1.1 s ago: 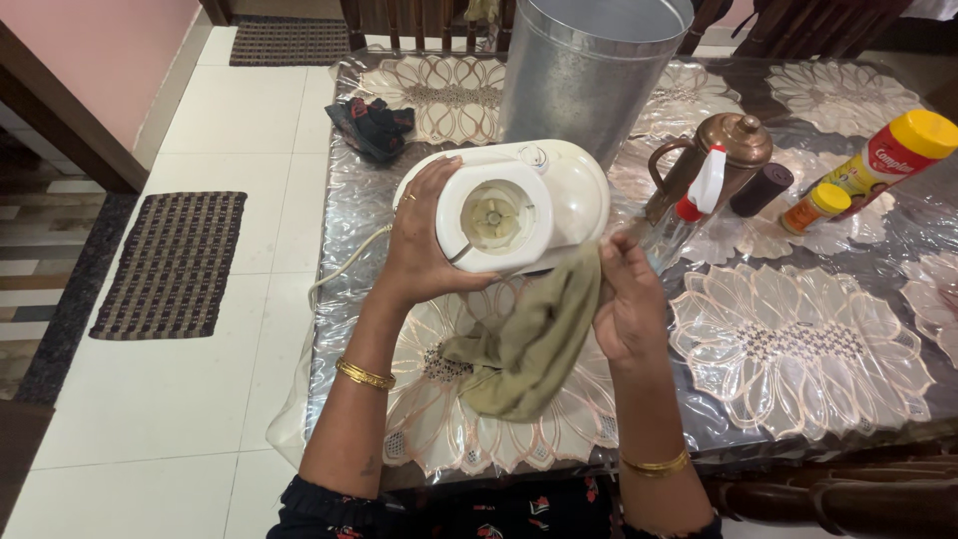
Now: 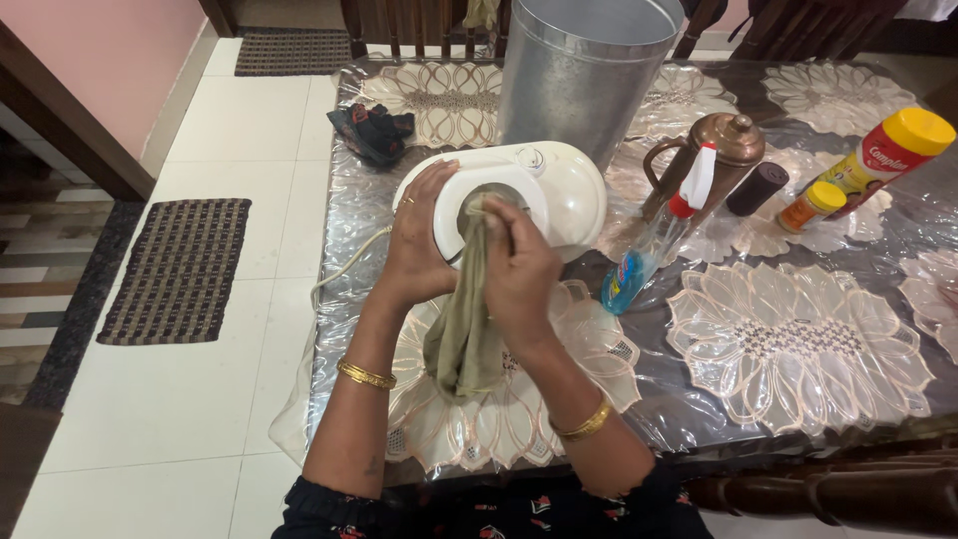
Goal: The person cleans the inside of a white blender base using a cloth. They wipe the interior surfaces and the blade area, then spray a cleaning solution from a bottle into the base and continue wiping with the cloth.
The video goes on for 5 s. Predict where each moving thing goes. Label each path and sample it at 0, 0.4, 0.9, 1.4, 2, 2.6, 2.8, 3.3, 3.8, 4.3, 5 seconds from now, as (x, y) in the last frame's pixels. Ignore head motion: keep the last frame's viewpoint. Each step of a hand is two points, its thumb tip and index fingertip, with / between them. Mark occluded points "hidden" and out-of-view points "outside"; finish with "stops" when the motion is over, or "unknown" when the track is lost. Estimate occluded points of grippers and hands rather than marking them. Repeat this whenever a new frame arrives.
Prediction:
olive green cloth: (467, 311) (462, 317) (500, 318) (450, 307) (481, 305) (443, 302) (451, 298) (486, 318) (494, 293) (493, 294) (495, 319)
left hand: (488, 257)/(453, 166) (479, 248)/(453, 163) (491, 276)/(457, 161) (440, 221)/(462, 162) (446, 196)/(459, 165) (440, 186)/(456, 160) (442, 189)/(457, 160) (446, 193)/(459, 166) (417, 205)/(451, 163) (443, 203)/(449, 161) (460, 204)/(461, 170)
right hand: (490, 215)/(489, 198) (462, 243)/(479, 219) (531, 237)/(532, 216) (457, 230)/(483, 215) (497, 242)/(502, 233) (448, 223)/(459, 213) (457, 236)/(462, 228) (536, 261)/(532, 268) (453, 226)/(426, 183) (460, 205)/(443, 148) (549, 209)/(552, 177)

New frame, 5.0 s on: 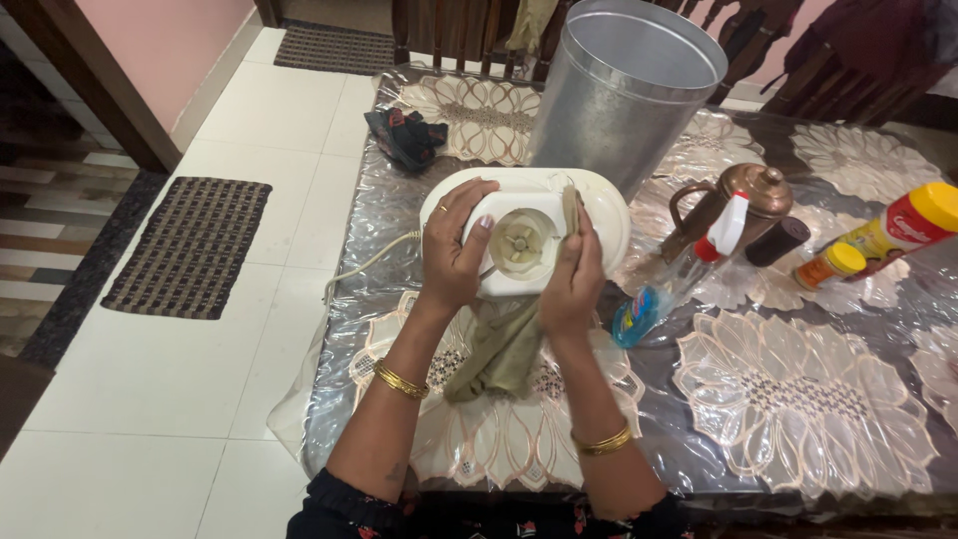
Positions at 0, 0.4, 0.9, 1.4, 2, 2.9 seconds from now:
olive green cloth: (506, 337) (496, 330) (538, 320) (553, 306) (508, 324) (538, 303)
left hand: (487, 220)/(492, 187) (505, 227)/(505, 184) (499, 232)/(502, 178) (499, 235)/(497, 169) (498, 237)/(508, 186) (494, 228)/(502, 176)
right hand: (574, 236)/(580, 205) (539, 300)/(571, 268) (551, 204)/(537, 176) (553, 191)/(534, 181) (552, 295)/(581, 262) (571, 171)/(557, 176)

